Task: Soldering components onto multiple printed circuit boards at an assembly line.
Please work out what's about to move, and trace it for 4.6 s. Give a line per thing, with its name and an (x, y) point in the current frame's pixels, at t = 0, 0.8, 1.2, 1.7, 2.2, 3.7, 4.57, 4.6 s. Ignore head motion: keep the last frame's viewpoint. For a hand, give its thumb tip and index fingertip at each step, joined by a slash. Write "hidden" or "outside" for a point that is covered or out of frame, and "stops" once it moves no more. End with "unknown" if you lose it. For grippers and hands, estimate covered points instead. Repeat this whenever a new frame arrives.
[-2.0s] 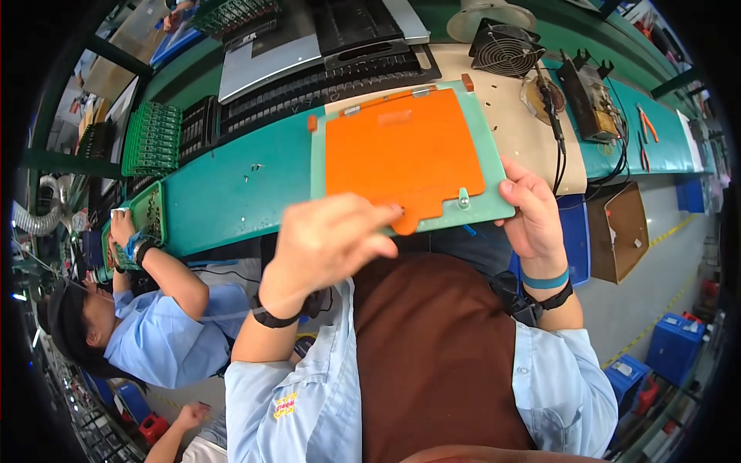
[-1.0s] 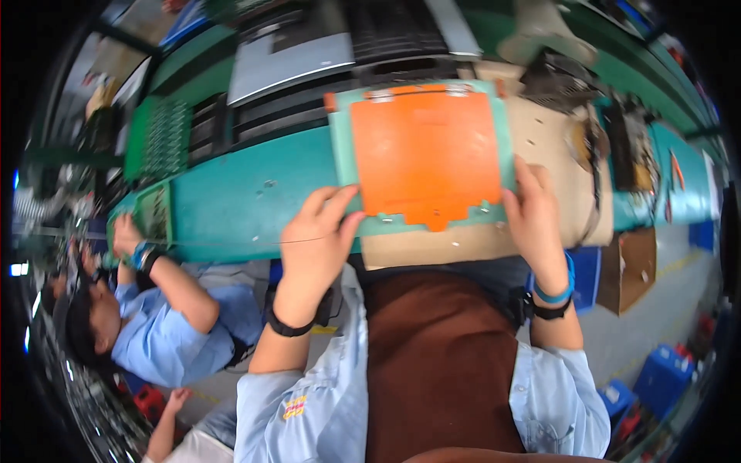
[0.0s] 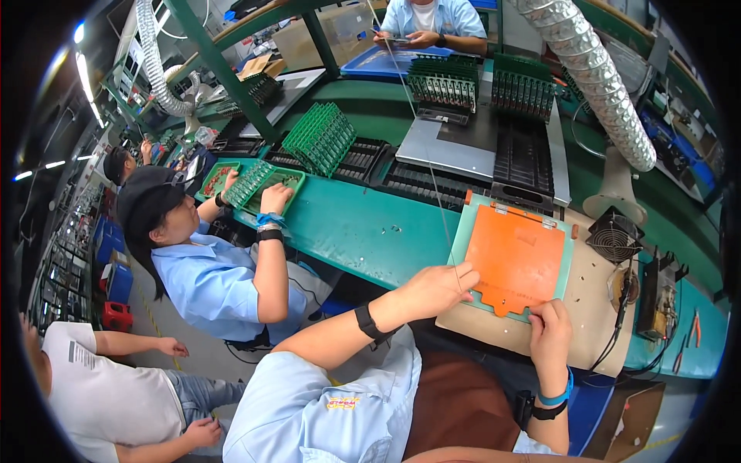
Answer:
green circuit board panel: hidden hidden (509, 251) (510, 258) (522, 267) (522, 363) (530, 349) (529, 349)
thin silver solder wire: (433, 179) (354, 211) (354, 192) (370, 220) (386, 209) (357, 214) (350, 201) (350, 201)
left hand: (469, 297)/(469, 284) (464, 281)/(471, 268) (470, 195)/(475, 187) (483, 189)/(486, 182) (479, 186)/(483, 181) (471, 189)/(473, 184) (467, 168)/(470, 161) (466, 166)/(470, 159)
right hand: (536, 315)/(539, 313) (562, 321)/(571, 302) (530, 299)/(542, 265) (503, 291)/(514, 249) (498, 283)/(500, 259) (532, 364)/(534, 349) (543, 359)/(549, 347) (542, 359)/(549, 347)

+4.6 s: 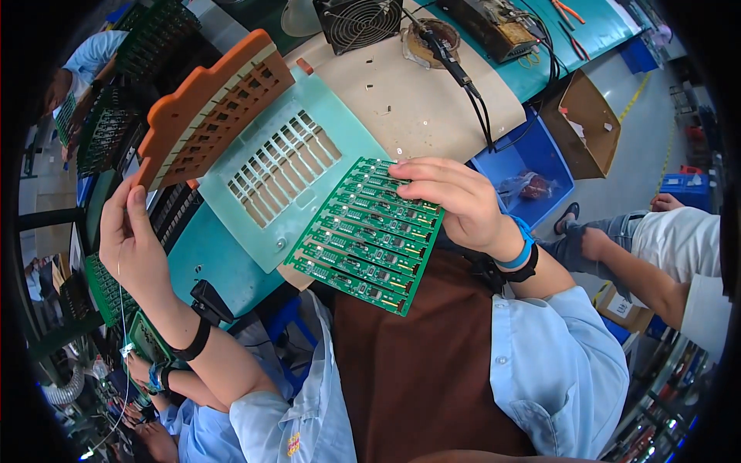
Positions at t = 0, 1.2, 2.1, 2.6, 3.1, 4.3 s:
green soldering fixture with orange hinged lid: (272, 168) (276, 160) (288, 167) stops
green circuit board panel: (369, 236) (358, 206) (483, 121) (478, 122) (376, 254) (286, 247)
thin silver solder wire: (125, 347) (121, 323) (160, 329) (179, 330) hidden (188, 351)
left hand: (134, 187)/(134, 174) (128, 185)/(126, 171) (267, 250)/(255, 230) (270, 250)/(261, 227) (245, 242)/(219, 217) (243, 281)/(234, 261)
right hand: (417, 201)/(405, 186) (407, 190)/(400, 169) (493, 146)/(485, 130) (487, 146)/(481, 129) (414, 217)/(405, 198) (400, 116)/(395, 108)

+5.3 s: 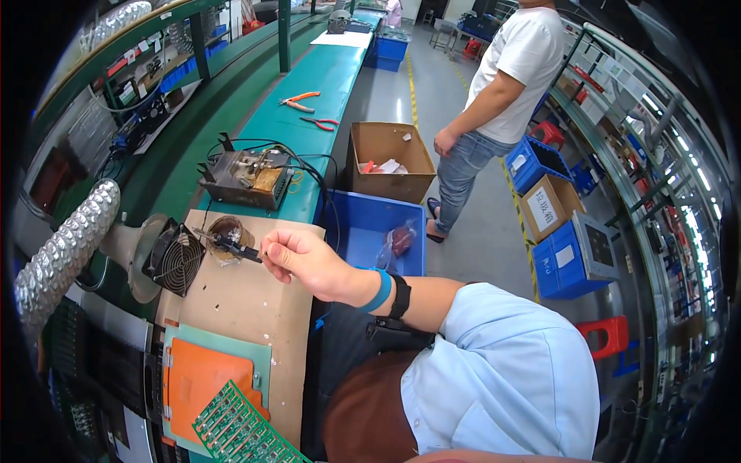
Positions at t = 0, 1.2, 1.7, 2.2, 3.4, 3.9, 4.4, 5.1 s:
green circuit board panel: (241, 433) (245, 445) (232, 422) (244, 406) (208, 444) (241, 377) (241, 366) (245, 370)
left hand: outside outside outside/(224, 450) (246, 426)/(250, 428) (207, 461)/(211, 448) outside stops
right hand: (268, 245)/(262, 256) (283, 396)/(267, 397) (276, 408)/(249, 405) (257, 398)/(204, 360) (286, 433)/(242, 427) (261, 362)/(241, 358) (263, 351)/(244, 350) (263, 349)/(243, 348)

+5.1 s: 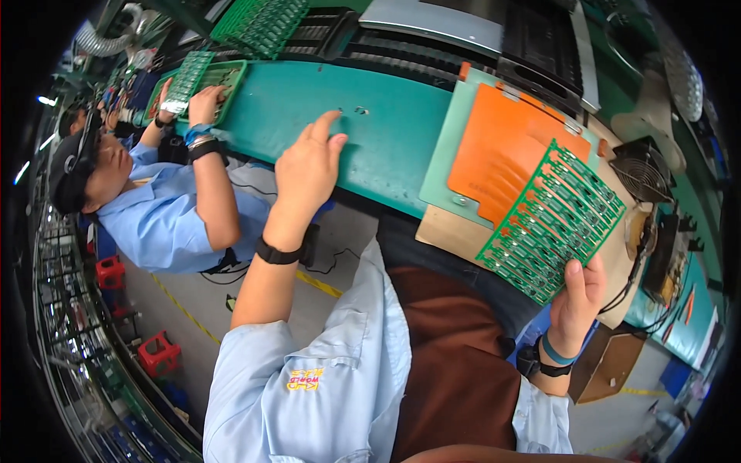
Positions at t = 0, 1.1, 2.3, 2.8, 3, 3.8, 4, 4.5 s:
left hand: (344, 136)/(339, 119) (488, 197)/(488, 188) outside outside outside outside outside outside
right hand: (576, 264)/(576, 233) (549, 275)/(543, 262) (558, 266)/(563, 249) (556, 265)/(556, 250) (557, 271)/(562, 254) (547, 244)/(547, 232) stops

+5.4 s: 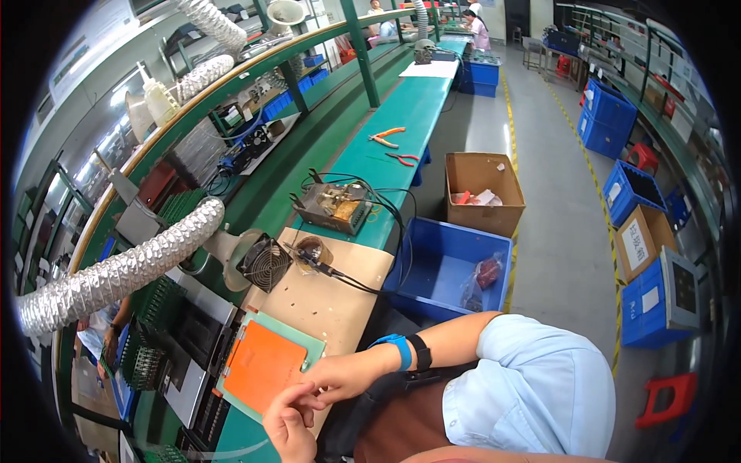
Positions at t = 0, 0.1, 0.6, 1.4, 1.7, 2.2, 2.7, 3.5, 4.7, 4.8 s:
thin silver solder wire: (208, 455) (176, 411) hidden hidden hidden hidden hidden hidden hidden hidden
clear plastic bag of dark components: (469, 294) (469, 294) (469, 294) (469, 294) (469, 294) (469, 294) (469, 294) (469, 294) (484, 295) (482, 292)
left hand: (283, 410)/(301, 385) (284, 408)/(306, 384) (272, 412)/(289, 385) (288, 407)/(296, 389) (291, 415)/(296, 396) (283, 410)/(292, 398) (290, 395)/(300, 399) (267, 377)/(275, 375) (270, 413)/(280, 396) (271, 415)/(278, 396)
right hand: (315, 402)/(306, 401) (324, 413)/(315, 412) (421, 286)/(415, 290) (435, 272)/(430, 272) (435, 273)/(430, 273) (473, 290)/(472, 293) (484, 319)/(481, 319) (479, 312)/(478, 316) (494, 295)/(490, 300) (493, 296)/(490, 301)

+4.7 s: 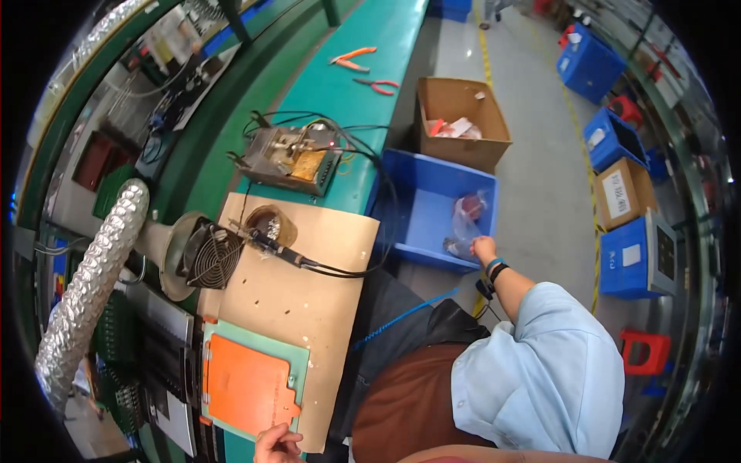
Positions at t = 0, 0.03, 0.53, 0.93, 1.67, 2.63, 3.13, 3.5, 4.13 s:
clear plastic bag of dark components: (461, 237) (459, 234) (484, 208) (475, 214) (510, 170) (551, 152) (478, 193) (453, 228) (437, 236)
left hand: (270, 460)/(269, 428) (272, 461)/(267, 429) outside/(248, 443) (281, 461)/(261, 439) (272, 445)/(260, 431) outside/(273, 460) outside/(251, 444) outside/(246, 449) outside/(242, 446)
right hand: (470, 236)/(467, 241) (470, 237)/(466, 243) (503, 193)/(499, 199) (493, 203)/(488, 208) (532, 153)/(523, 159) (577, 112)/(567, 117) (504, 167)/(497, 174) (464, 217)/(461, 223) (449, 239)/(448, 246)

